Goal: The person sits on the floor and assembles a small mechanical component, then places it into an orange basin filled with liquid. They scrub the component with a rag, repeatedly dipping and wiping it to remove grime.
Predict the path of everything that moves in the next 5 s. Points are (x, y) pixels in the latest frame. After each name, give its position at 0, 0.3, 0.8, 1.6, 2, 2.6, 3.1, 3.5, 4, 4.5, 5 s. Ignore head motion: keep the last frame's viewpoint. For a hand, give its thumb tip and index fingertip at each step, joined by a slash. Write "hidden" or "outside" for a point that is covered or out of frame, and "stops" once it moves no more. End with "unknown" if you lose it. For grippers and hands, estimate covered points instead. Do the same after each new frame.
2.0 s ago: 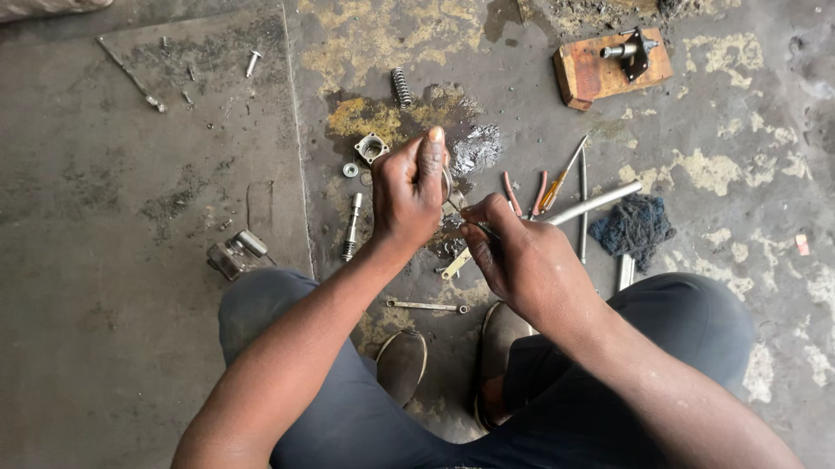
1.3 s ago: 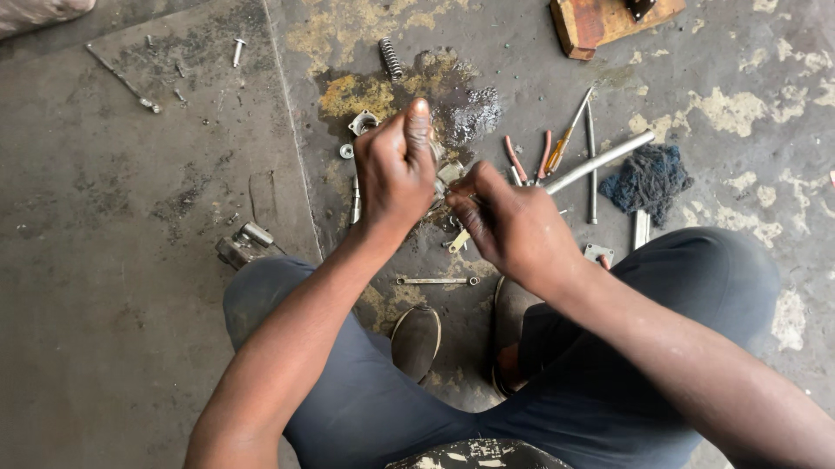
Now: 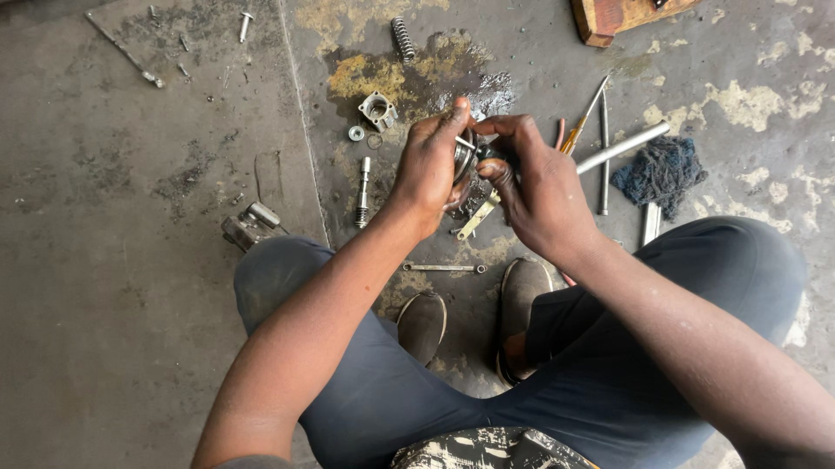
round metal piston: (463, 156) (481, 168) (484, 174) (477, 167) (466, 154) (508, 218) (520, 237) (546, 237) stops
black rubber O-ring: hidden hidden hidden (510, 145) (532, 103) hidden hidden hidden (519, 216) stops
small green screwdriver: (483, 151) (498, 164) (513, 191) (556, 142) (570, 121) (558, 128) (523, 129) (515, 132) (455, 175) (430, 182) (424, 180)
grey metal valve body: (429, 182) (429, 182) (429, 182) (429, 182) (429, 182) (429, 182) (429, 182) (429, 182) (421, 174) (433, 168) (444, 164)
left hand: (459, 102)/(481, 138) (475, 114)/(494, 154) (484, 121)/(499, 161) (497, 109)/(500, 147) (449, 84)/(504, 88) (519, 181)/(517, 195) (533, 243)/(524, 230) (511, 217)/(505, 215) (429, 186)/(398, 143) (427, 187)/(402, 147) (403, 187)/(395, 152)
right hand: (475, 165)/(490, 129) (512, 134)/(512, 154) (488, 197)/(516, 189) (528, 147)/(544, 148) (577, 85)/(567, 127) (529, 120)/(555, 135) (521, 138)/(538, 138) (507, 133)/(510, 124) (439, 163)/(441, 164) (430, 183)/(434, 181) (424, 183)/(433, 185)

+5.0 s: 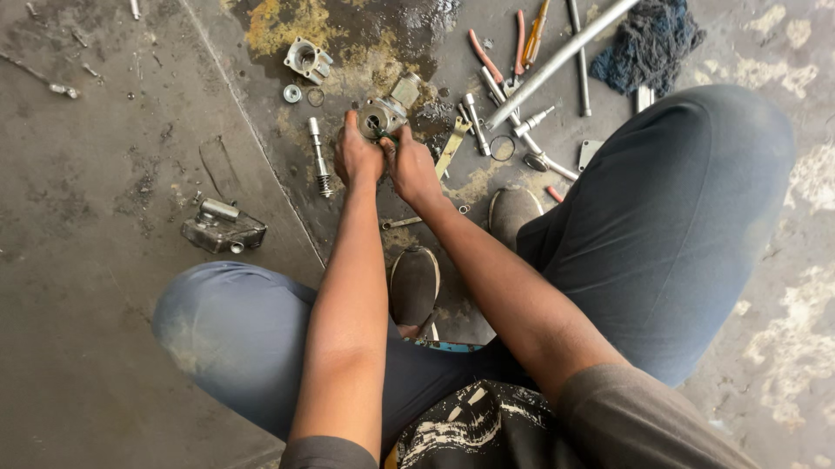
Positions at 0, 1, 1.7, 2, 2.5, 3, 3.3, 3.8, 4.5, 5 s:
small green screwdriver: (384, 135) (383, 135) (398, 121) (389, 127) (389, 124) (388, 125) (391, 118) (389, 123) (382, 107) (388, 109)
grey metal valve body: (381, 119) (381, 119) (376, 115) (379, 115) (384, 109) (390, 109) (383, 107) (384, 111) (381, 94) (382, 113)
left hand: (372, 146)/(352, 110) (379, 128)/(364, 120) (397, 138)/(367, 109) (397, 136)/(362, 110) (392, 128)/(365, 105) (366, 128)/(362, 107) (389, 143)/(362, 102) (393, 148)/(361, 100) (382, 135)/(357, 93) (387, 143)/(357, 93)
right hand: (384, 140)/(396, 138) (381, 133)/(395, 145) (398, 117)/(415, 136) (394, 129)/(401, 129) (390, 129)/(401, 135) (385, 128)/(395, 142) (386, 111)/(407, 129) (391, 123)/(402, 131) (380, 109)/(399, 125) (385, 102)/(411, 116)

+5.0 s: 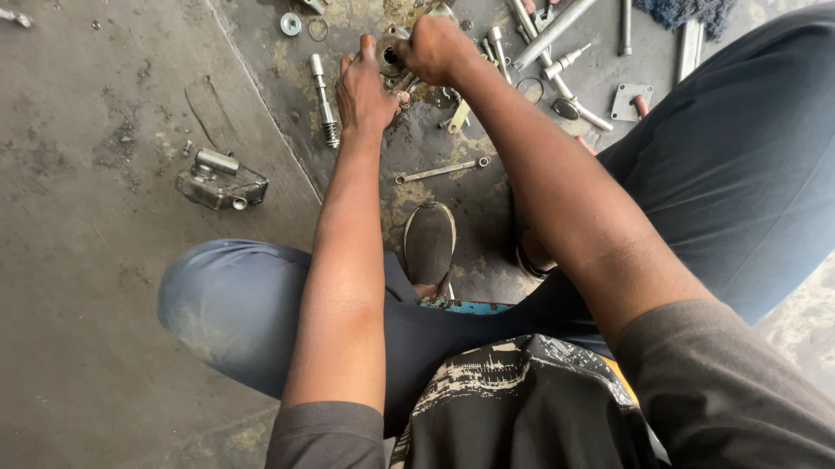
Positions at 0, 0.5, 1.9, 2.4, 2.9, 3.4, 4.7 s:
small green screwdriver: (401, 51) hidden hidden hidden hidden hidden (495, 142)
left hand: (399, 93)/(364, 34) (402, 97)/(375, 42) (399, 84)/(367, 16) (342, 14)/outside (400, 81)/(359, 34) (400, 74)/(403, 28) (319, 75)/(359, 30)
right hand: (397, 42)/(427, 59) (394, 41)/(404, 43) (423, 36)/(432, 24) (466, 6)/(489, 19) (452, 38)/(467, 41) (470, 109)/(476, 109) (435, 98)/(426, 21)

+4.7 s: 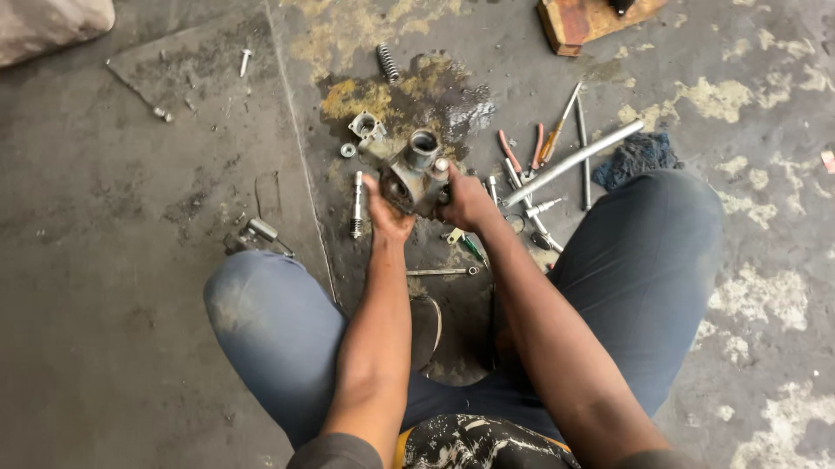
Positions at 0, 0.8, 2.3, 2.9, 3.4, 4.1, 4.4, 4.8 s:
grey metal valve body: (415, 173) (392, 187) (420, 232) (420, 228) (424, 228) (417, 234) (426, 240) (411, 225)
dark blue rag: (639, 158) (639, 158) (639, 158) (639, 158) (639, 158) (639, 158) (639, 158) (615, 166)
left hand: (363, 177)/(397, 159) (359, 159)/(379, 153) (399, 223)/(386, 246) (402, 225)/(384, 247) (401, 219)/(379, 238) (400, 228)/(381, 247) (402, 234)/(376, 250) (385, 221)/(357, 230)
right hand: (436, 209)/(441, 163) (414, 218)/(408, 162) (442, 235)/(446, 220) (448, 221)/(440, 214) (457, 219)/(457, 218) (472, 179)/(466, 171) unknown

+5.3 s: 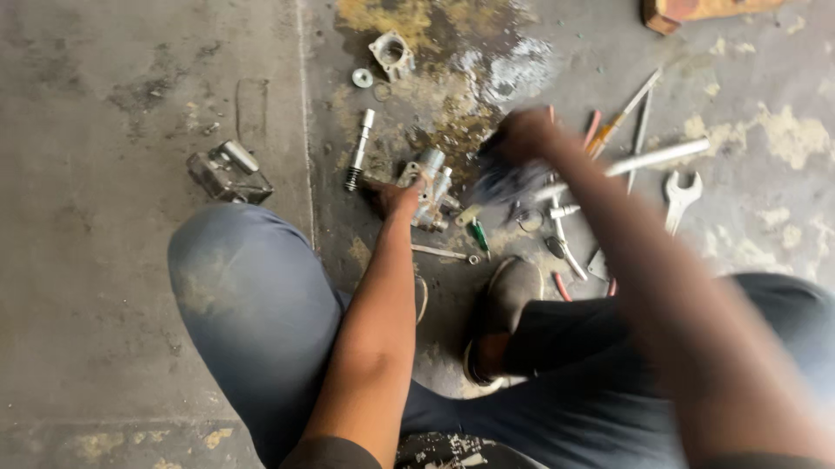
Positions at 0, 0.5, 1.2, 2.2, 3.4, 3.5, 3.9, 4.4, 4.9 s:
grey metal valve body: (425, 189) (426, 183) (430, 185) (434, 191) (449, 186) (454, 185) (452, 203) (473, 194) (446, 199)
dark blue rag: (506, 173) (459, 241) (469, 206) (472, 208) (487, 187) (491, 183) (493, 186) (536, 206) (510, 175)
left hand: (419, 169)/(365, 179) (428, 171)/(396, 181) (427, 177)/(372, 185) (432, 177)/(370, 178) (448, 182)/(393, 165) (450, 180)/(398, 160) (438, 170)/(405, 164) (457, 163)/(433, 146) (425, 149)/(406, 150)
right hand: (499, 148)/(521, 137) (457, 221)/(450, 218) (484, 196)/(483, 189) (479, 186)/(494, 174) (463, 210)/(478, 178) (476, 203)/(480, 176) (483, 198)/(494, 179) (544, 199)/(554, 206) (528, 168)/(525, 169)

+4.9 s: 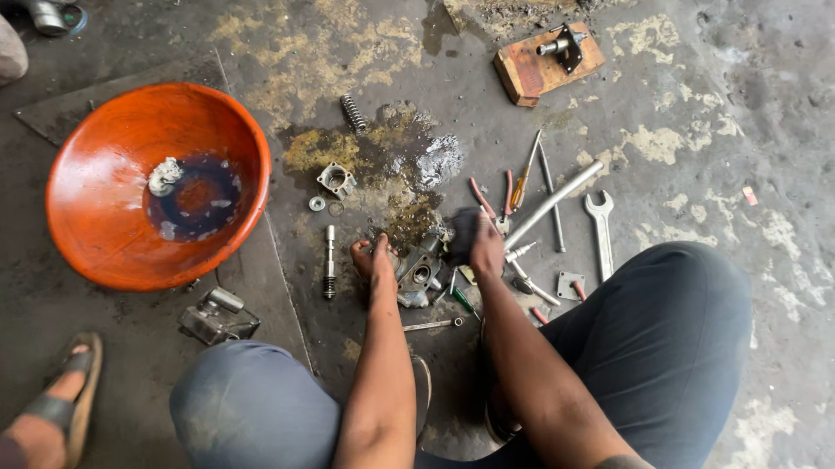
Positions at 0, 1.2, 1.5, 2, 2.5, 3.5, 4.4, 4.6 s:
grey metal valve body: (417, 272) (414, 251) (390, 262) (399, 269) (407, 240) (390, 280) stops
dark blue rag: (465, 234) (452, 243) (415, 226) (419, 250) (392, 264) (526, 276) stops
orange plastic basin: (159, 186) (159, 186) (159, 186) (159, 186) (159, 186) (144, 180) (146, 197) (141, 189)
flat brass lever: (462, 257) (462, 257) (462, 257) (462, 257) (462, 257) (462, 257) (461, 297) (472, 293)
left hand: (385, 236)/(369, 242) (398, 213)/(355, 212) (421, 209)/(423, 207) (362, 274)/(369, 276) (384, 286)/(387, 288) (148, 276)/(160, 280) (186, 271)/(191, 268) (183, 272)/(186, 268)
right hand: (477, 224)/(475, 226) (472, 220)/(471, 220) (427, 223)/(433, 197) (434, 251)/(424, 235) (420, 274)/(420, 267) (421, 304)/(437, 311) (449, 278)/(454, 249) (468, 264)/(482, 241)

